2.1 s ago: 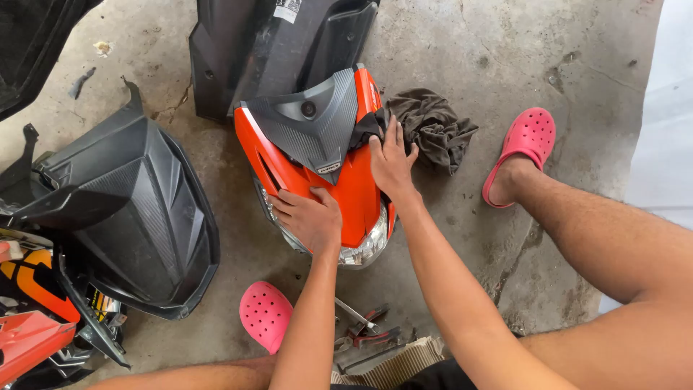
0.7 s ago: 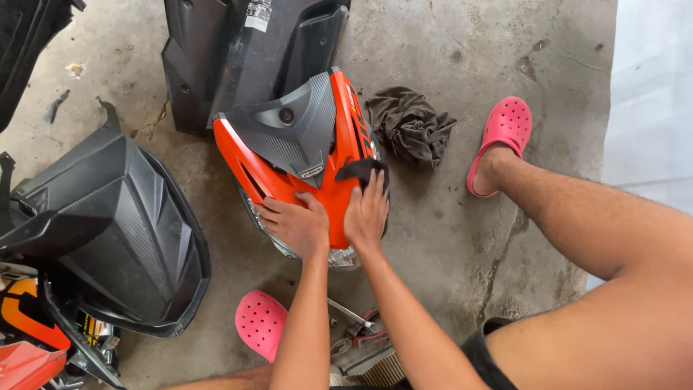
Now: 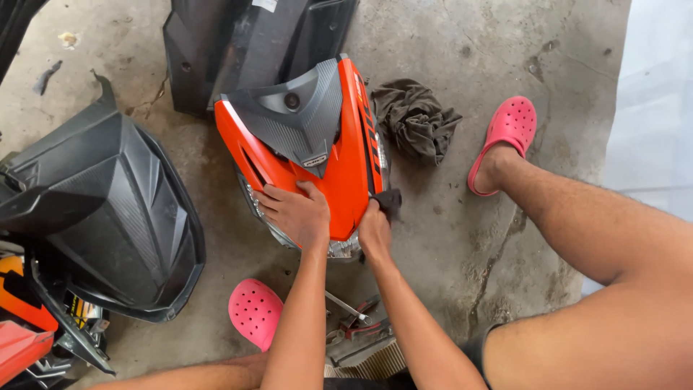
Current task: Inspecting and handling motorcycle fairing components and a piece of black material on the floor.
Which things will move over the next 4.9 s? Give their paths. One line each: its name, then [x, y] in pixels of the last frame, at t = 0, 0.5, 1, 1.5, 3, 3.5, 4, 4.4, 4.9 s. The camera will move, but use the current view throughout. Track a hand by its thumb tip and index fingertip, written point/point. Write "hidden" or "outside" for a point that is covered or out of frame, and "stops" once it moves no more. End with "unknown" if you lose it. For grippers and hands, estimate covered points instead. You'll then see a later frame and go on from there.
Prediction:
orange motorcycle headlight fairing: [311, 158] [308, 165] [307, 161] [313, 161] [280, 158] [281, 160] stops
small black cloth: [387, 203] [387, 139] [395, 199] [319, 250] [298, 246] [320, 251] [317, 238] [264, 232] [262, 238]
left hand: [298, 184]/[270, 186] [297, 189]/[269, 189] [296, 186]/[268, 187] [300, 187]/[270, 186] [298, 250]/[295, 249] [329, 259]/[329, 267] [326, 252]/[320, 243] [270, 240]/[263, 243] [266, 243]/[257, 249]
right hand: [374, 198]/[366, 214] [380, 132]/[377, 139] [387, 193]/[379, 201] [318, 236]/[330, 238] [303, 193]/[292, 187] [302, 194]/[290, 190] [301, 193]/[290, 189] [301, 194]/[289, 189] [300, 199]/[288, 196]

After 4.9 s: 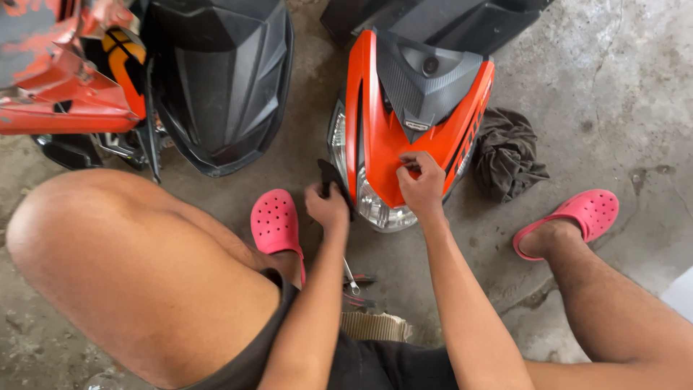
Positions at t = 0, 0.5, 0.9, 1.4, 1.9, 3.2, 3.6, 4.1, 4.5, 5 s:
small black cloth: [331, 179] [327, 172] [334, 179] [328, 160] [330, 165] [351, 125] [355, 89] [353, 83] [350, 121] [368, 164]
left hand: [332, 185]/[321, 184] [337, 179]/[332, 170] [331, 173]/[336, 184] [330, 165]/[330, 159] [332, 171]/[334, 171] [361, 139]/[353, 123] [372, 101]/[363, 96] [367, 96]/[363, 90] [365, 141]/[363, 143] [405, 186]/[405, 166]

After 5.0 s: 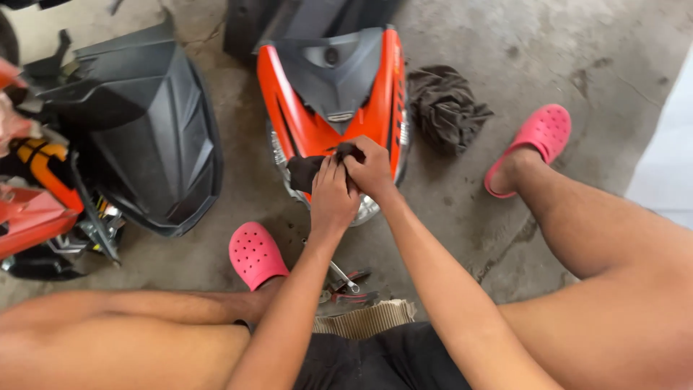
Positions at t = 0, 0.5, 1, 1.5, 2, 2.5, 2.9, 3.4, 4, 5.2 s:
orange motorcycle headlight fairing: [337, 121] [362, 124] [356, 129] [352, 122] [357, 122] [354, 122] [352, 122] [358, 123] [358, 121] [360, 117]
small black cloth: [309, 171] [342, 145] [359, 163] [295, 72] [306, 70] [338, 76] [339, 75] [361, 43] [362, 59] [405, 116]
left hand: [350, 179]/[344, 159] [361, 192]/[359, 185] [372, 193]/[379, 180] [305, 87]/[294, 74] [345, 80]/[318, 61] [381, 105]/[360, 71] [381, 104]/[360, 65] [366, 52]/[358, 54] [387, 92]/[389, 72] [419, 158]/[414, 152]
right hand: [348, 158]/[342, 147] [357, 160]/[353, 151] [395, 157]/[389, 149] [353, 170]/[351, 160] [353, 173]/[358, 158] [351, 172]/[356, 159] [351, 174]/[356, 160] [355, 173]/[358, 162] [356, 174]/[359, 165] [362, 167]/[374, 144]

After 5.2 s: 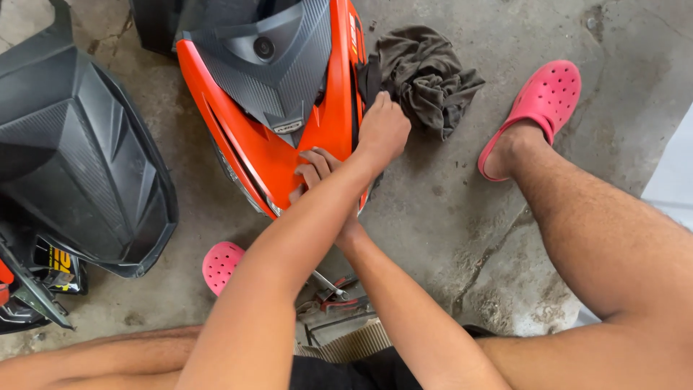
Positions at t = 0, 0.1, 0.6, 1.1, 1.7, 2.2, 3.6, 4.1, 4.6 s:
orange motorcycle headlight fairing: [283, 117] [277, 117] [293, 117] [288, 127] [296, 127] [291, 132] [287, 120] [313, 120] [304, 115]
small black cloth: [370, 81] [364, 98] [335, 75] [253, 156] [193, 71] [229, 161] [296, 225] [324, 166] [384, 191]
left hand: [396, 129]/[391, 121] [386, 144]/[385, 133] [337, 116]/[337, 98] [277, 172]/[275, 162] [222, 75]/[207, 71] [233, 160]/[236, 164] [272, 215]/[287, 216] [297, 157]/[279, 134] [330, 147]/[287, 117]
right hand: [302, 177]/[308, 148] [302, 176]/[309, 150] [305, 179]/[303, 167] [303, 180]/[299, 167] [308, 183]/[304, 170] [309, 188]/[301, 176] [301, 172]/[294, 165] [325, 189]/[318, 180] [388, 183]/[392, 174]

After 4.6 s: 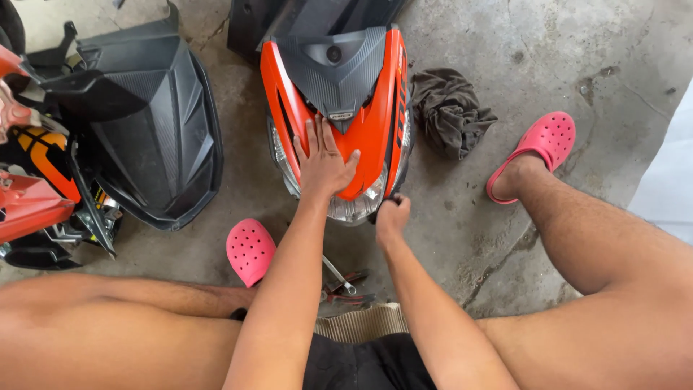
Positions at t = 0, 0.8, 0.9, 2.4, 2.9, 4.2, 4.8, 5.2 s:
orange motorcycle headlight fairing: [339, 121] [342, 122] [341, 123] [341, 117] [340, 120] [90, 120] outside outside
small black cloth: [388, 206] [374, 132] [376, 134] [439, 120] stops
left hand: [355, 152]/[324, 120] [352, 158]/[325, 120] [352, 157]/[325, 120] [331, 119]/[329, 113] [340, 93]/[327, 108] [96, 146]/[86, 155] [25, 218]/[26, 229] outside
right hand: [391, 200]/[395, 194] [360, 148]/[359, 134] [365, 144]/[371, 124] [396, 111]/[391, 103] [373, 114]/[374, 107] [183, 144]/[161, 105] [83, 180]/[43, 122] [154, 125]/[163, 134]

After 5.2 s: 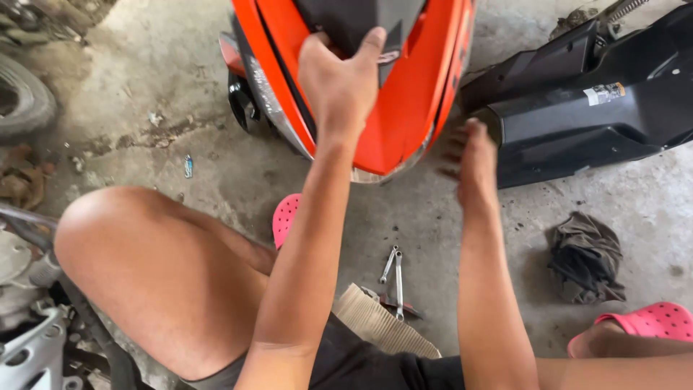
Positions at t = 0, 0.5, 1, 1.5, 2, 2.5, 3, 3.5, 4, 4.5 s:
orange motorcycle headlight fairing: [357, 70] [296, 73] [278, 115] [309, 124] [312, 112] [319, 117] [320, 124] [301, 140] [313, 135] [311, 137]
left hand: [375, 33]/[341, 40] [247, 8]/[259, 44] [201, 76]/[222, 108] [281, 106]/[274, 128] [279, 86]/[271, 109] [283, 88]/[278, 109] [292, 89]/[283, 110] [258, 110]/[259, 134] [270, 100]/[263, 126] [284, 106]/[264, 117]
right hand: [476, 122]/[453, 128] [346, 169]/[329, 168] [319, 204]/[307, 206] [348, 181]/[364, 175] [347, 161]/[362, 161] [343, 173]/[357, 168] [369, 180]/[376, 174] [373, 186]/[377, 180] [356, 184]/[361, 173] [379, 172]/[376, 166]

